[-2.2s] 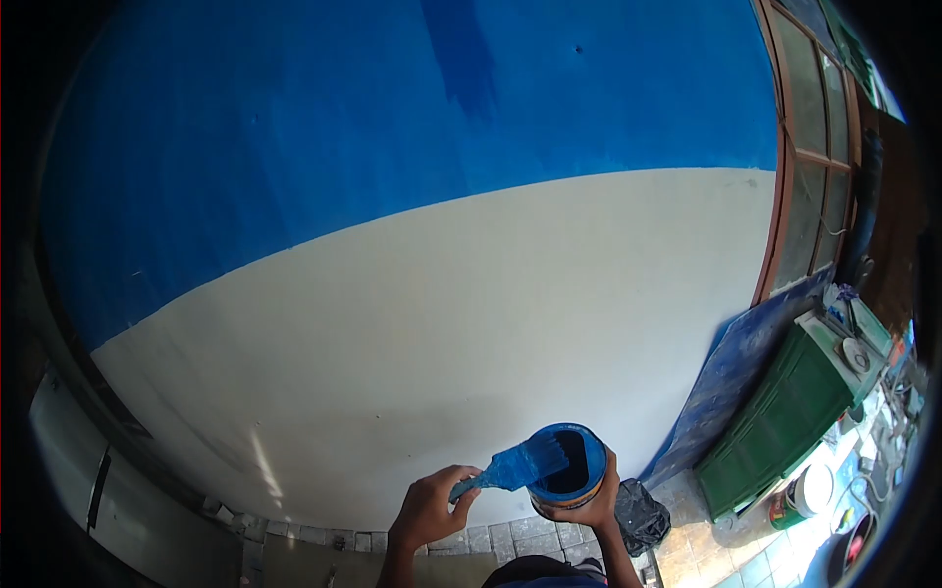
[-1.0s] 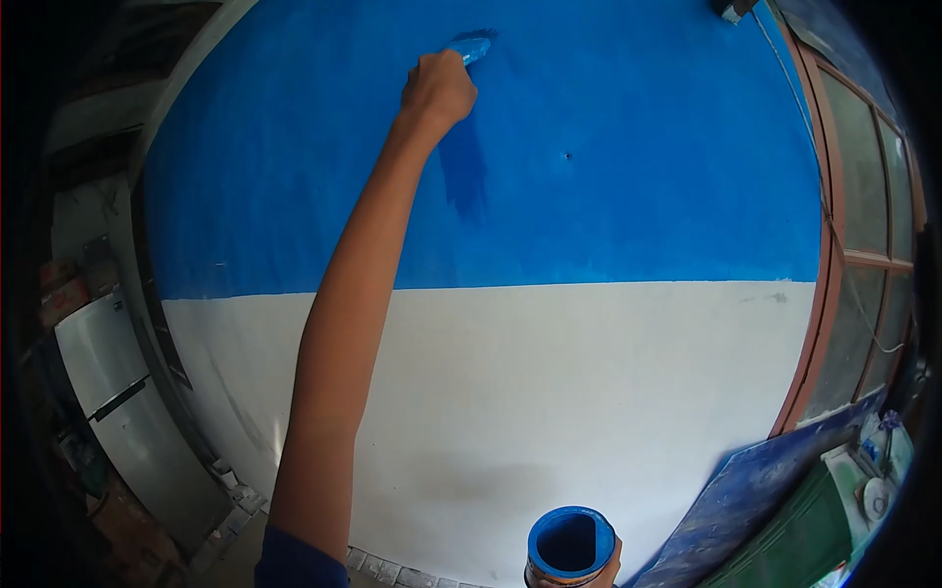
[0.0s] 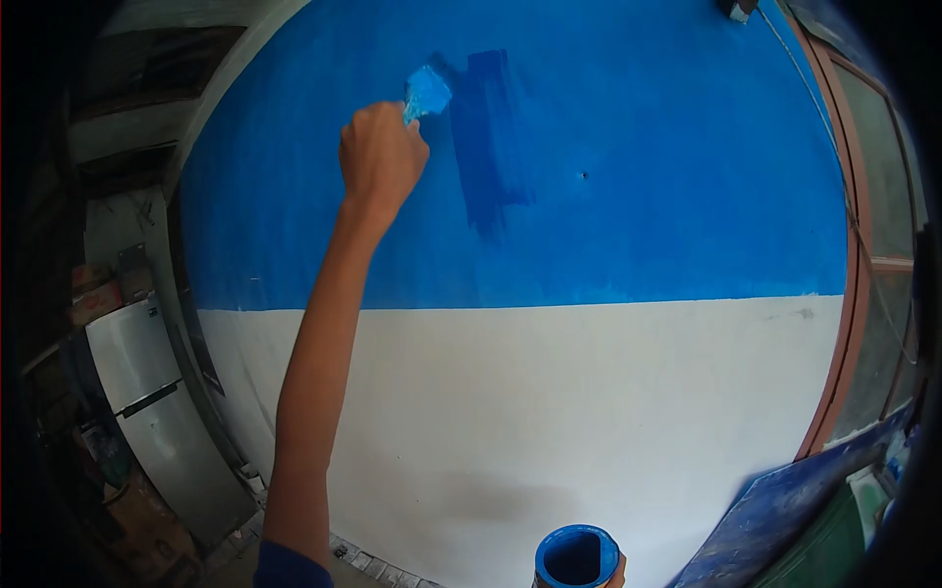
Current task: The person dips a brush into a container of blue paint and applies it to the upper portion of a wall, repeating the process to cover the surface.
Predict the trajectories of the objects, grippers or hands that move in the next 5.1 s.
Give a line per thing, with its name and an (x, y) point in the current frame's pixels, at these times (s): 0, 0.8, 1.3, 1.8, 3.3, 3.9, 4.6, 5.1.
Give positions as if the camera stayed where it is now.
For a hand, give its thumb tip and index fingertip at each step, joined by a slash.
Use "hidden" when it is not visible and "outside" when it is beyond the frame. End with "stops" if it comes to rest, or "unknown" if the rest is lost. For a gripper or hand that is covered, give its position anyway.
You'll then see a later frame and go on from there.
blue paintbrush: (424, 94) (491, 177) (441, 63) (486, 154) (476, 136) (467, 62) (501, 201) (501, 74)
open can of blue paint: (577, 562) (590, 565) (583, 568) (593, 570) hidden hidden (590, 572) (588, 579)
left hand: (410, 125)/(400, 122) (447, 209)/(465, 187) (425, 74)/(417, 59) (463, 163)/(453, 154) (461, 146)/(449, 135) (443, 74)/(432, 75) (475, 211)/(465, 196) (465, 103)/(477, 82)

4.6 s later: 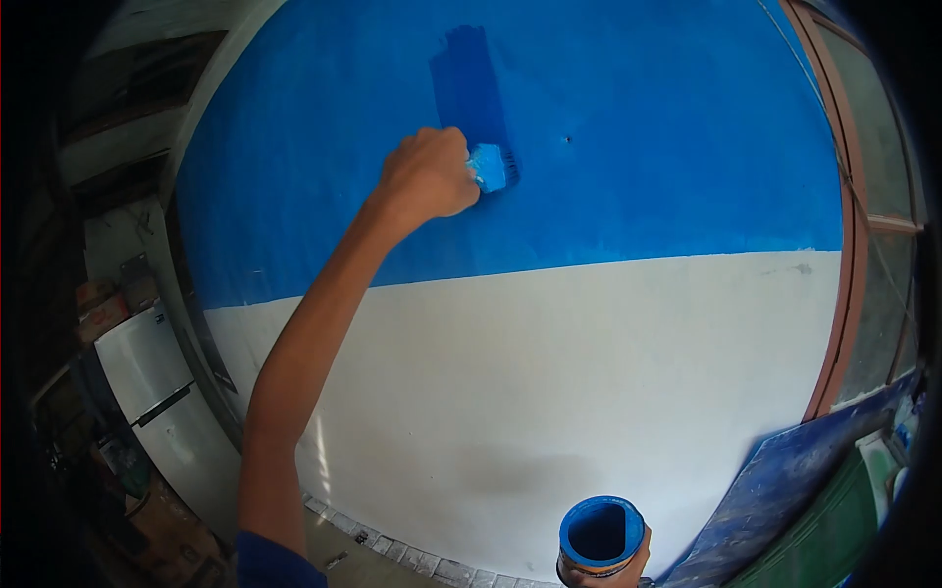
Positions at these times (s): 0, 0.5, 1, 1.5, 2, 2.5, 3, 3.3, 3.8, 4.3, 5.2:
blue paintbrush: (486, 168) (479, 50) (483, 196) (428, 55) (445, 215) (443, 18) (505, 187) (457, 84) (494, 79) (511, 176) (428, 203)
open can of blue paint: (602, 538) (599, 544) (595, 548) (584, 549) (600, 539) (596, 539) (618, 537) (610, 540) (615, 539) (604, 534) (581, 538)
left hand: (462, 179)/(451, 167) (446, 80)/(457, 60) (434, 244)/(459, 200) (390, 61)/(403, 44) (397, 252)/(430, 216) (407, 41)/(416, 25) (468, 235)/(496, 194) (430, 111)/(437, 88) (468, 88)/(465, 95) (486, 183)/(478, 182) (418, 234)/(413, 215)
right hand: (578, 576)/(629, 525) (572, 580)/(629, 525) (573, 578)/(625, 528) (564, 582)/(616, 529) (574, 573)/(629, 526) (570, 571)/(620, 521) (582, 577)/(631, 527) (581, 579)/(632, 527) (591, 574)/(642, 528) (583, 567)/(629, 514) (560, 568)/(606, 516)

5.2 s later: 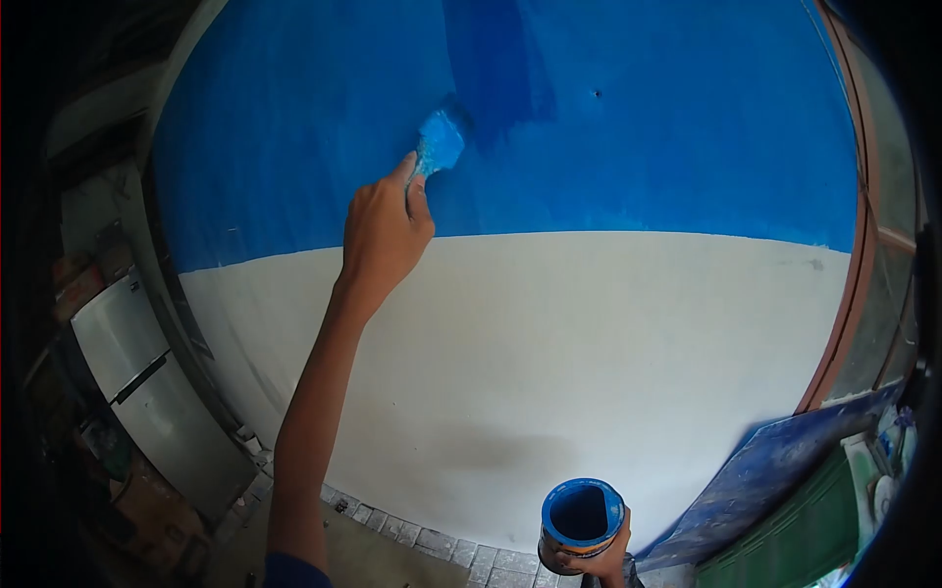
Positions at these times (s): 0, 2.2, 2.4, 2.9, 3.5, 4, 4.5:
blue paintbrush: (437, 147) (419, 528) (426, 557) (420, 570) hidden hidden (537, 478)
open can of blue paint: (581, 520) outside outside outside (464, 559) (524, 527) (577, 496)
left hand: (424, 180)/(417, 160) (387, 537)/(393, 533) (375, 550)/(382, 543) (372, 545)/(384, 547) (425, 525)/(427, 523) (489, 502)/(494, 501) (480, 465)/(503, 459)
right hand: (560, 552)/(606, 498) outside outside outside (415, 572)/(505, 549) (479, 562)/(564, 512) (551, 535)/(614, 477)

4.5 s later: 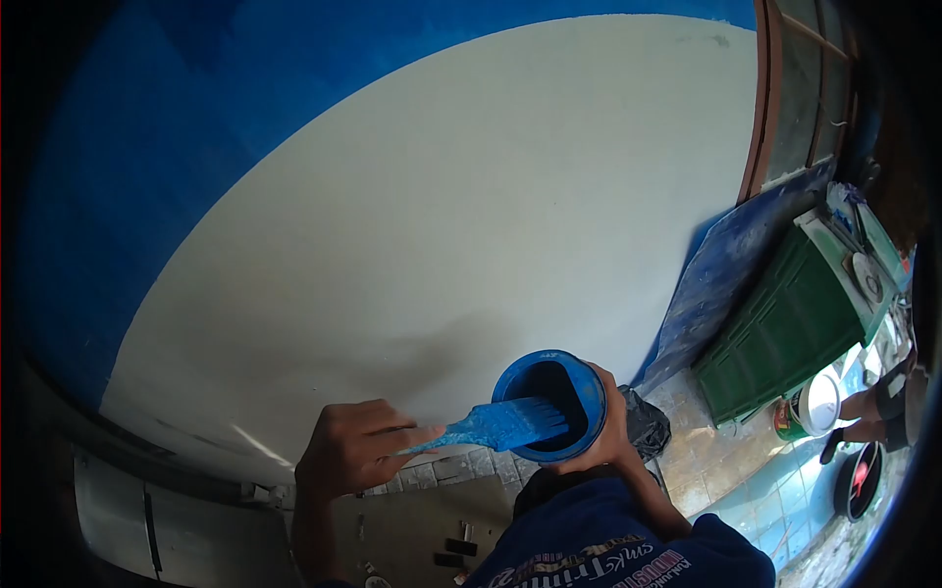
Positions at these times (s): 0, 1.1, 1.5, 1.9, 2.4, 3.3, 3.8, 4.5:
blue paintbrush: (492, 426) (511, 428) (518, 427) (516, 425) (510, 409) hidden outside hidden
open can of blue paint: (549, 407) (557, 418) (562, 421) (568, 418) (575, 409) (575, 379) (588, 394) (582, 386)
left hand: (421, 446)/(439, 431) (477, 458)/(466, 433) (475, 454)/(469, 430) (479, 449)/(473, 427) (475, 437)/(468, 413) unknown
right hand: (548, 463)/(578, 363) (560, 469)/(582, 377) (567, 469)/(586, 381) (570, 466)/(591, 379) (575, 467)/(587, 360) (565, 436)/(573, 387) (585, 448)/(606, 368) (585, 441)/(610, 363)

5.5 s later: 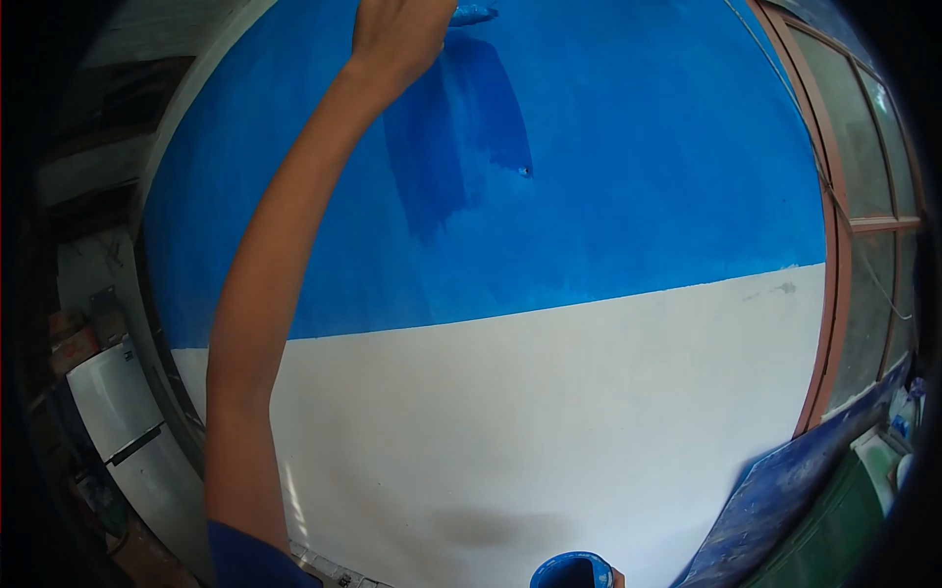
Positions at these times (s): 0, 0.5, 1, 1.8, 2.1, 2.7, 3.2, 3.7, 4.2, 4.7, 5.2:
blue paintbrush: (465, 15) (528, 130) (466, 24) (476, 9) (480, 4) (485, 22) (489, 36) (514, 161) (498, 41) (548, 162) (530, 169)
open can of blue paint: (573, 573) (571, 580) (578, 580) (590, 583) (591, 581) (588, 585) (598, 575) (589, 582) hidden hidden hidden
left hand: (415, 26)/(415, 18) (473, 151)/(485, 145) (434, 38)/(426, 32) (502, 173)/(497, 169) outside (520, 161)/(504, 157) (453, 25)/(440, 22) (485, 166)/(472, 151) (472, 33)/(452, 26) (514, 151)/(491, 150) (513, 83)/(507, 85)
right hand: outside/(603, 566) outside/(602, 566) outside/(604, 570) outside/(623, 567) stops

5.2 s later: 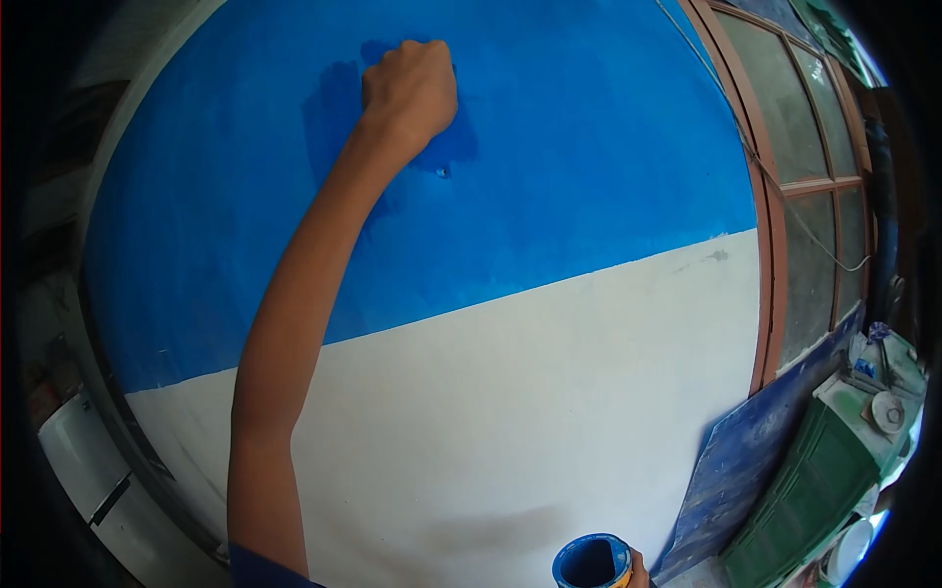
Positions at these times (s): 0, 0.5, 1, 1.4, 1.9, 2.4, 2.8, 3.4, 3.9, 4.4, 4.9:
blue paintbrush: (443, 168) (426, 177) hidden hidden hidden (370, 242) (452, 548) (402, 584) outside outside outside
left hand: (426, 87)/(420, 89) (404, 198)/(393, 200) (358, 128)/(352, 135) (340, 189)/(343, 184) (346, 102)/(342, 98) (355, 274)/(352, 268) (417, 562)/(422, 563) outside outside outside outside

